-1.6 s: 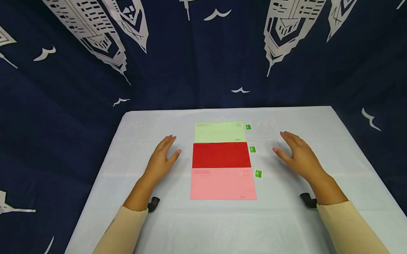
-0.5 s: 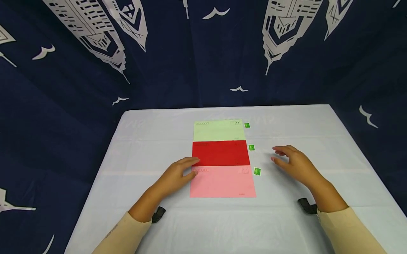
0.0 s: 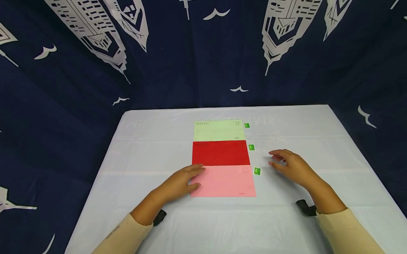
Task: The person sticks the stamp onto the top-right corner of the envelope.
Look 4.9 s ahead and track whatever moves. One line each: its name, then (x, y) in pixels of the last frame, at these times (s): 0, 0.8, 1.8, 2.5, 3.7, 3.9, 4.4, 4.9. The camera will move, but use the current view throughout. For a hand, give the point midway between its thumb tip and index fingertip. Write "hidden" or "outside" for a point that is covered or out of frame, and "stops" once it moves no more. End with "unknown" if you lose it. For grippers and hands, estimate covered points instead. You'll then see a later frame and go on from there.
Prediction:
left hand: (207, 177) (210, 186) (211, 188) unknown
right hand: (274, 158) (268, 164) (266, 171) stops

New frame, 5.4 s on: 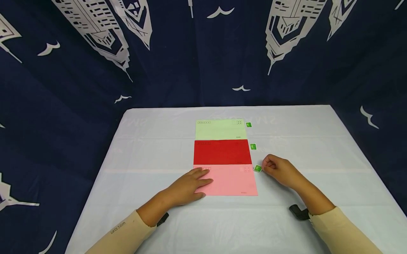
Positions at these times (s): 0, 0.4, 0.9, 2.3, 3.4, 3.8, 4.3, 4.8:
green postage stamp: (258, 169) (256, 170) (253, 170) (245, 169) (242, 170) stops
right hand: (268, 168) (265, 168) (262, 167) (253, 166) (249, 167) stops

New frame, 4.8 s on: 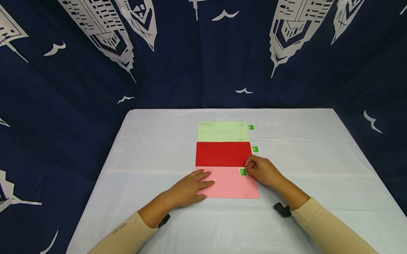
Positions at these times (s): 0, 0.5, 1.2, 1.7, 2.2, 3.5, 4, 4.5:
right hand: (251, 168) (253, 168) (250, 178) (250, 180) (250, 181) (250, 182) (250, 178) (249, 175)

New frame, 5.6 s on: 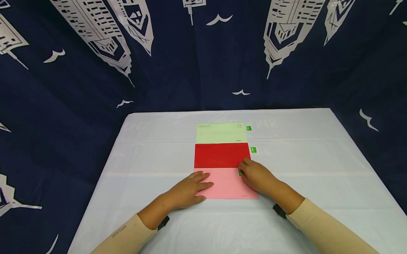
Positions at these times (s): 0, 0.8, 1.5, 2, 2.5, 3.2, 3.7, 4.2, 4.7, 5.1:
right hand: (247, 174) (245, 174) (246, 172) (248, 167) (253, 161) (259, 153) (263, 152) stops

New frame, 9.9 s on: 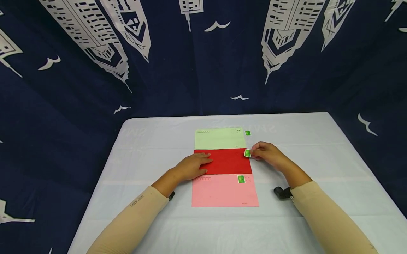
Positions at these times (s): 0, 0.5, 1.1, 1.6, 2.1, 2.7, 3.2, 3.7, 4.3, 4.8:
green postage stamp: (248, 153) (244, 154) (242, 153) (240, 153) stops
right hand: (255, 152) (251, 152) (248, 151) (246, 151) stops

